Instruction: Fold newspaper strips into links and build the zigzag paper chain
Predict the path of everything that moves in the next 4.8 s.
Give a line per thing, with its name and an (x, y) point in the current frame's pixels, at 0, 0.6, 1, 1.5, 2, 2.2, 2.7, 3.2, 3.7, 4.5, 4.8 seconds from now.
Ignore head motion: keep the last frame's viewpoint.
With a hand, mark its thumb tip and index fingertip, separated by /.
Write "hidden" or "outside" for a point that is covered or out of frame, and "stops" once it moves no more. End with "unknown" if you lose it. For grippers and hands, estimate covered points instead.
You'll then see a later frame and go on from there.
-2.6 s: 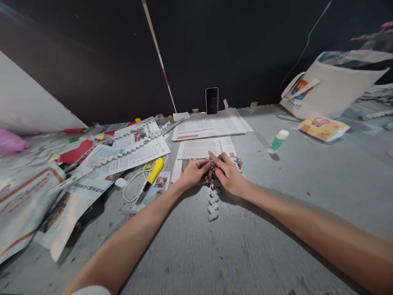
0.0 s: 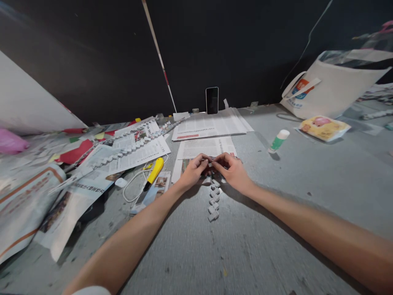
short zigzag newspaper chain: (214, 193) (214, 195) (215, 194) (215, 196) (220, 196) (220, 194) (217, 186) (198, 187) (200, 189) stops
left hand: (212, 160)/(211, 163) (208, 171)/(211, 166) (211, 163)/(209, 162) (200, 158)/(201, 160) (201, 160)/(202, 159) (204, 160)/(205, 155) (203, 151)/(197, 145) (206, 157)/(206, 152) (210, 163)/(207, 156) stops
right hand: (212, 162)/(215, 163) (208, 174)/(210, 178) (211, 169)/(215, 177) (209, 179)/(215, 185) (207, 181)/(210, 184) (208, 181)/(210, 185) (218, 171)/(212, 174) (221, 153)/(218, 151) (219, 158)/(221, 155) (216, 162)/(215, 166) (216, 162)/(215, 166)

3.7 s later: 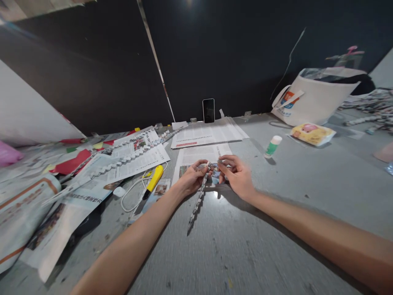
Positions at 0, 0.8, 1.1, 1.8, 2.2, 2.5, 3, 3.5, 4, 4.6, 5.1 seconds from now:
left hand: (210, 169)/(207, 162) (211, 169)/(208, 162) (211, 168)/(208, 162) (212, 168)/(209, 163) (214, 168)/(211, 164) (215, 169)/(212, 165) (213, 168)/(213, 164) (212, 167)/(211, 164) (213, 168)/(211, 166) (214, 169)/(209, 168) (216, 170)/(209, 170)
right hand: (218, 163)/(220, 160) (216, 167)/(214, 171) (216, 167)/(215, 172) (215, 167)/(214, 171) (216, 166)/(216, 174) (218, 164)/(221, 174) (217, 164)/(218, 172) (214, 165)/(218, 170) (214, 166)/(220, 172) stops

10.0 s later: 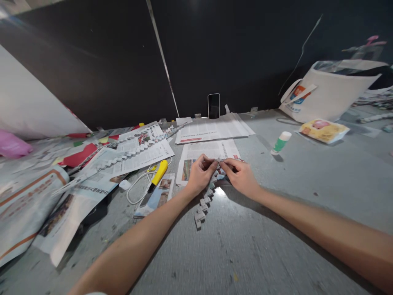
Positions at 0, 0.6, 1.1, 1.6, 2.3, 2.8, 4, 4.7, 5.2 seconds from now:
short zigzag newspaper chain: (208, 194) (208, 196) (203, 191) (201, 190) (200, 192) (205, 194) (208, 188) (206, 190) (205, 192)
left hand: (220, 163)/(212, 165) (220, 164)/(214, 166) (219, 162)/(218, 164) (219, 163)/(217, 165) (218, 161)/(215, 162) (217, 161)/(214, 162) (167, 208)/(168, 199) (159, 212)/(160, 201) (143, 211)/(150, 194)
right hand: (220, 163)/(222, 172) (219, 161)/(221, 159) (219, 163)/(221, 160) (218, 164)/(218, 162) (218, 166)/(219, 163) (218, 166)/(218, 163) (223, 161)/(224, 160) stops

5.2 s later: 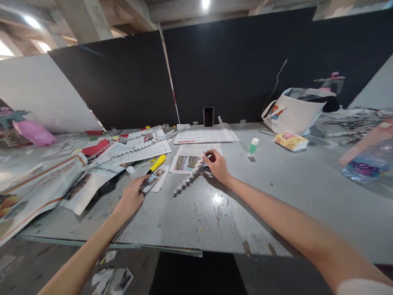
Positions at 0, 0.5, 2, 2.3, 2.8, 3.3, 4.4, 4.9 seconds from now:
newspaper strip with colour photo: (152, 179) (155, 179) (157, 179) (158, 180) (158, 176) (196, 163) (203, 160) (204, 160)
left hand: (143, 188)/(149, 178) (150, 185)/(151, 188) (159, 184)/(159, 186) (158, 185)/(159, 185) (153, 182)/(158, 179) (199, 156)/(197, 153) (194, 155)/(193, 154) (202, 159)/(201, 156)
right hand: (204, 156)/(206, 157) (204, 156)/(206, 156) (202, 157)/(205, 157) (203, 157)/(205, 157) (203, 158)/(205, 158) (208, 153)/(203, 159) (213, 154)/(213, 154) (213, 154)/(212, 152)

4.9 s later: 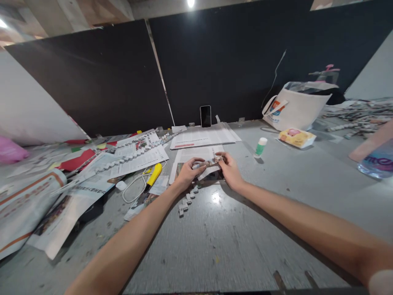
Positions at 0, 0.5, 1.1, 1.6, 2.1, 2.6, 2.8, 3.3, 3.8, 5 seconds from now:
left hand: (207, 166)/(204, 162) (205, 164)/(202, 160) (196, 168)/(198, 167) (207, 167)/(206, 163) (203, 162)/(201, 160) (205, 163)/(202, 163) (203, 162)/(202, 163) (202, 161)/(201, 161) (199, 159)/(198, 159) (199, 157)/(197, 160)
right hand: (218, 160)/(216, 157) (217, 158)/(215, 157) (220, 160)/(221, 162) (221, 159)/(220, 162) (213, 157)/(218, 167) (218, 154)/(215, 162) (215, 156)/(215, 165) stops

